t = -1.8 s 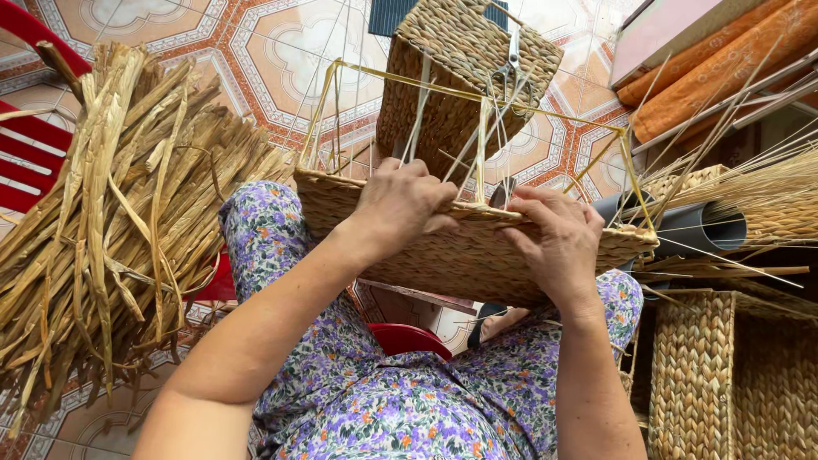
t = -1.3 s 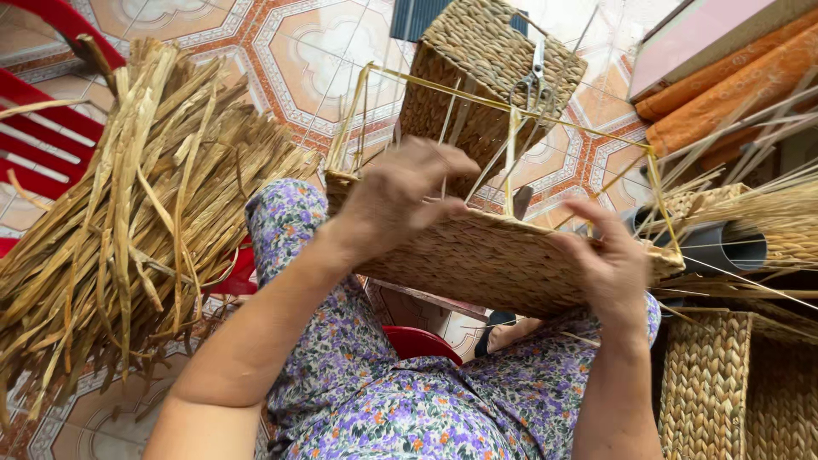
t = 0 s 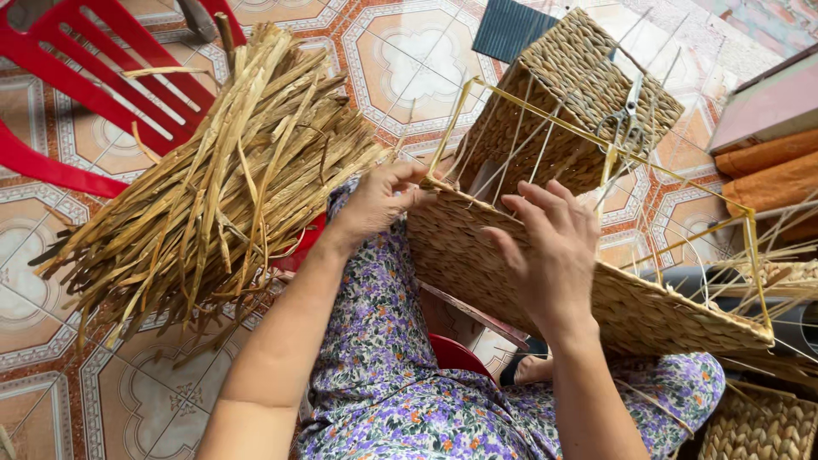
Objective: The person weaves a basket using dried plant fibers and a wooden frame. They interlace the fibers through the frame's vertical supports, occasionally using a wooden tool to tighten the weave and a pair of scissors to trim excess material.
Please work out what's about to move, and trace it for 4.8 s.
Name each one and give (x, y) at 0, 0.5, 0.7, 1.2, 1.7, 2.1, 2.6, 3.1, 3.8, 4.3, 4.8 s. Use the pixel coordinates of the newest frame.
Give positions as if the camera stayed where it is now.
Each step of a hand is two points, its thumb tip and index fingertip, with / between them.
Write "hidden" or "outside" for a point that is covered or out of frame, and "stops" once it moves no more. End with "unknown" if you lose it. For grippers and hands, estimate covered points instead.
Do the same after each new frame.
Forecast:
partly woven basket frame: (582, 243) (593, 247) (598, 240) (589, 234) (582, 223) (580, 226) (585, 226) (580, 232) (557, 235) (557, 232) (547, 223)
left hand: (437, 200)/(439, 175) (441, 187)/(452, 185) (453, 210)/(461, 181) (481, 186)/(492, 166) (491, 177)/(502, 156) (479, 141)/(499, 150) (476, 135)/(490, 152) (601, 216)/(608, 200) (602, 247)/(613, 224) (652, 223)/(621, 214) (645, 205)/(627, 194)
right hand: (495, 229)/(513, 199) (476, 216)/(490, 211) (498, 224)/(501, 184) (567, 245)/(598, 212) (568, 211)/(581, 196) (629, 215)/(633, 204) (517, 210)/(503, 198) (672, 252)/(703, 230) (644, 255)/(663, 239) (798, 275)/(796, 268) (684, 324)/(697, 317)

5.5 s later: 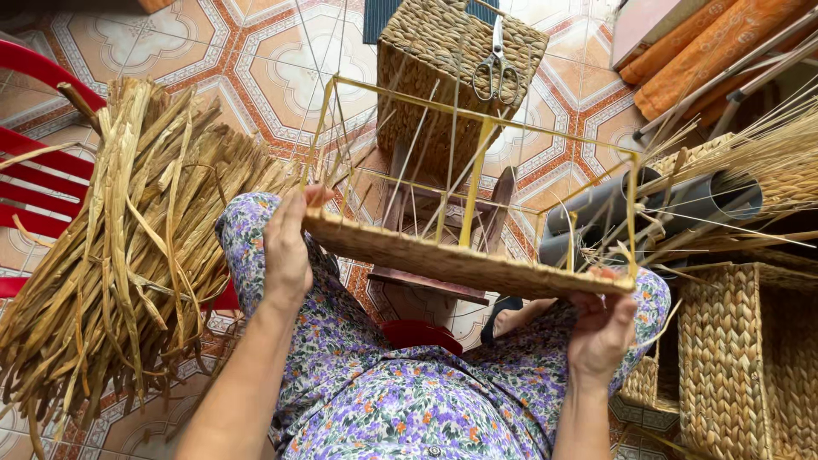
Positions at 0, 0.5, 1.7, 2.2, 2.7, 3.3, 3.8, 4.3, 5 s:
partly woven basket frame: (467, 211) (476, 225) hidden hidden (497, 241) (486, 228) (485, 224) (462, 225) (461, 225)
dried fiber strand: hidden hidden (85, 226) (259, 276) (452, 393) (376, 278) (357, 267) (320, 258) (302, 248)
left hand: (296, 195)/(322, 190) (297, 227)/(320, 216) (92, 212)/(92, 219) (240, 286)/(253, 269) (273, 254)/(284, 241) (330, 245)/(340, 249) (331, 245)/(341, 249) (265, 238)/(274, 235) (265, 237)/(287, 238)

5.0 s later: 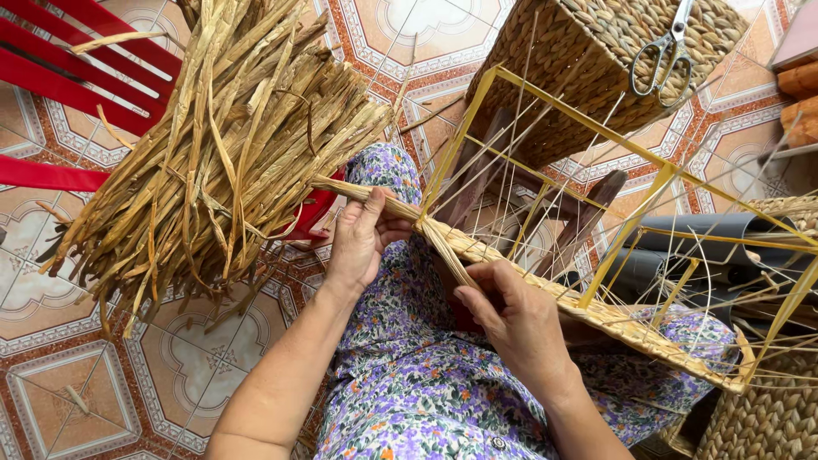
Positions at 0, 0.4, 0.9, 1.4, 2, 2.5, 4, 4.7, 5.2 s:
partly woven basket frame: (607, 243) (607, 243) (623, 256) (620, 254) (515, 168) (552, 194) (609, 251) stops
dried fiber strand: (415, 217) (490, 283) (488, 291) (471, 295) (452, 255) (474, 280) (483, 281) (489, 277) (494, 298)
left hand: (375, 192)/(394, 197) (466, 284)/(470, 260) (445, 254)/(456, 231) (433, 229)/(443, 223) (443, 263)/(462, 250) (440, 233)/(450, 230) (478, 257)/(485, 249) (474, 256)/(474, 243) (473, 250)/(473, 248)
right hand: (462, 292)/(471, 278) (489, 316)/(515, 276) (518, 301)/(517, 296) (470, 262)/(466, 252) (474, 202)/(481, 166) (553, 263)/(553, 243) (516, 311)/(526, 292) (492, 303)/(503, 293) (494, 272)/(493, 250)

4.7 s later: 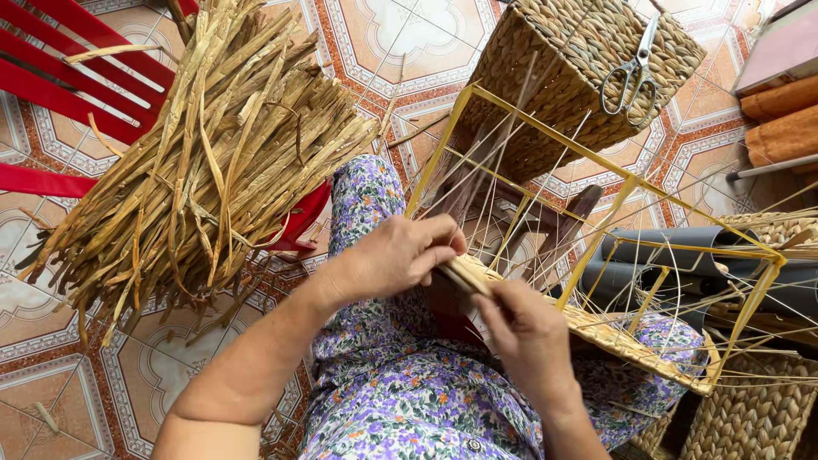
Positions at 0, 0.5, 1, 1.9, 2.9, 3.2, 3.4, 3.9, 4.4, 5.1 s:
partly woven basket frame: (582, 249) (587, 250) (588, 252) (565, 238) (559, 249) (579, 249) (587, 249) stops
dried fiber strand: (470, 275) (475, 295) (486, 314) (454, 271) (471, 321) (471, 321) (495, 334) (498, 330) (495, 336) (474, 306)
dried fiber strand: hidden hidden hidden (254, 126) (370, 259) (560, 361) (578, 406) (544, 293) (487, 263) (595, 376)
left hand: (455, 254)/(456, 242) (454, 248)/(455, 247) (476, 258)/(489, 252) (263, 121)/(261, 118) (351, 265)/(364, 257) (461, 343)/(469, 322) (461, 296)/(463, 262) (466, 266)/(465, 256) (458, 281)/(459, 272) (470, 260)/(468, 251)
right hand: (473, 301)/(485, 291) (476, 271)/(474, 249) (498, 277)/(509, 271) (506, 288)/(505, 266) (517, 314)/(519, 266) (686, 375)/(662, 357) (750, 382)/(739, 372) (608, 340)/(613, 324) (486, 279)/(495, 250) (472, 329)/(486, 317)

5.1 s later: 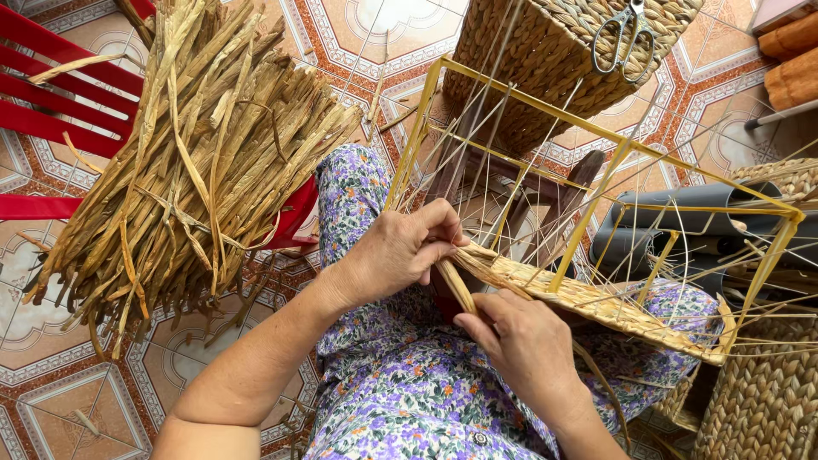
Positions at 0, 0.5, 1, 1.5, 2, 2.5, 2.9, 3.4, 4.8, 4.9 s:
dried fiber strand: (463, 294) (572, 240) (583, 256) (642, 307) (641, 342) (679, 357) (553, 322) (478, 276) (505, 306) (523, 336)
dried fiber strand: (588, 360) (483, 296) (491, 289) (536, 359) (481, 289) (503, 269) (468, 291) (633, 331) (665, 331) (680, 311)
left hand: (452, 249)/(449, 239) (465, 244)/(458, 236) (467, 234)/(470, 231) (489, 263)/(497, 254) (475, 269)/(473, 234) (483, 274)/(489, 263) (488, 241)/(494, 248) (487, 249)/(490, 255) (493, 250)/(497, 245) (495, 255)/(503, 251)
right hand: (461, 319)/(475, 306) (499, 290)/(492, 270) (557, 275)/(547, 269) (538, 295)/(553, 270) (491, 309)/(503, 289) (513, 275)/(512, 254) (477, 329)/(479, 311) (503, 299)/(492, 271) (585, 313)/(566, 285) (558, 301)/(567, 269)

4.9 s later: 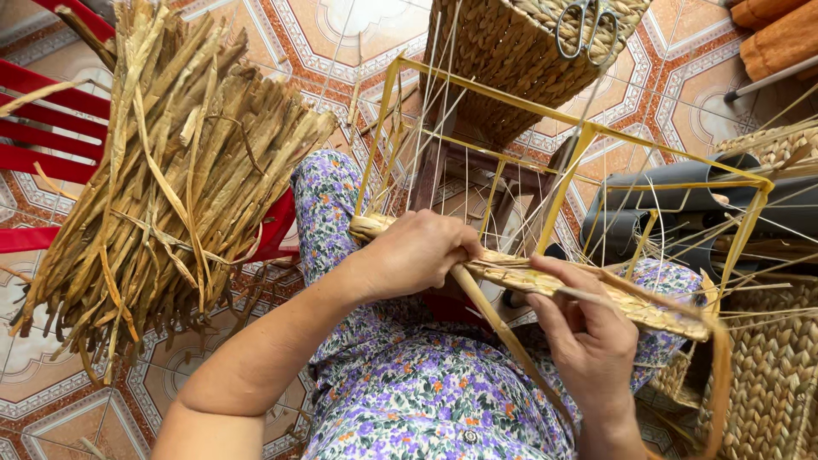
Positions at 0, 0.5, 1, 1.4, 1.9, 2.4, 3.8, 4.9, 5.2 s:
partly woven basket frame: (547, 211) (548, 217) (550, 217) (550, 212) (540, 220) (545, 214) (525, 212) (536, 199) (542, 199)
dried fiber strand: (505, 335) (502, 342) (506, 346) (668, 343) (530, 122) (654, 335) (535, 263) (536, 318) (541, 323)
dried fiber strand: (652, 296) (644, 285) (584, 319) (600, 329) (617, 341) (502, 294) (499, 288) (550, 290) (553, 296)
left hand: (467, 257)/(476, 251) (474, 248)/(474, 258) (467, 274)/(456, 232) (491, 275)/(486, 255) (461, 245)/(463, 248) (487, 256)/(485, 245) (472, 254)/(475, 249) (504, 256)/(512, 254) (493, 234)/(481, 224)
right hand: (532, 298)/(540, 264) (551, 324)/(563, 315) (546, 353)/(545, 328) (540, 288)/(540, 268) (505, 280)/(482, 268) (538, 271)/(536, 262) (515, 233)/(524, 232) (566, 302)/(574, 285) (588, 316)/(596, 301)

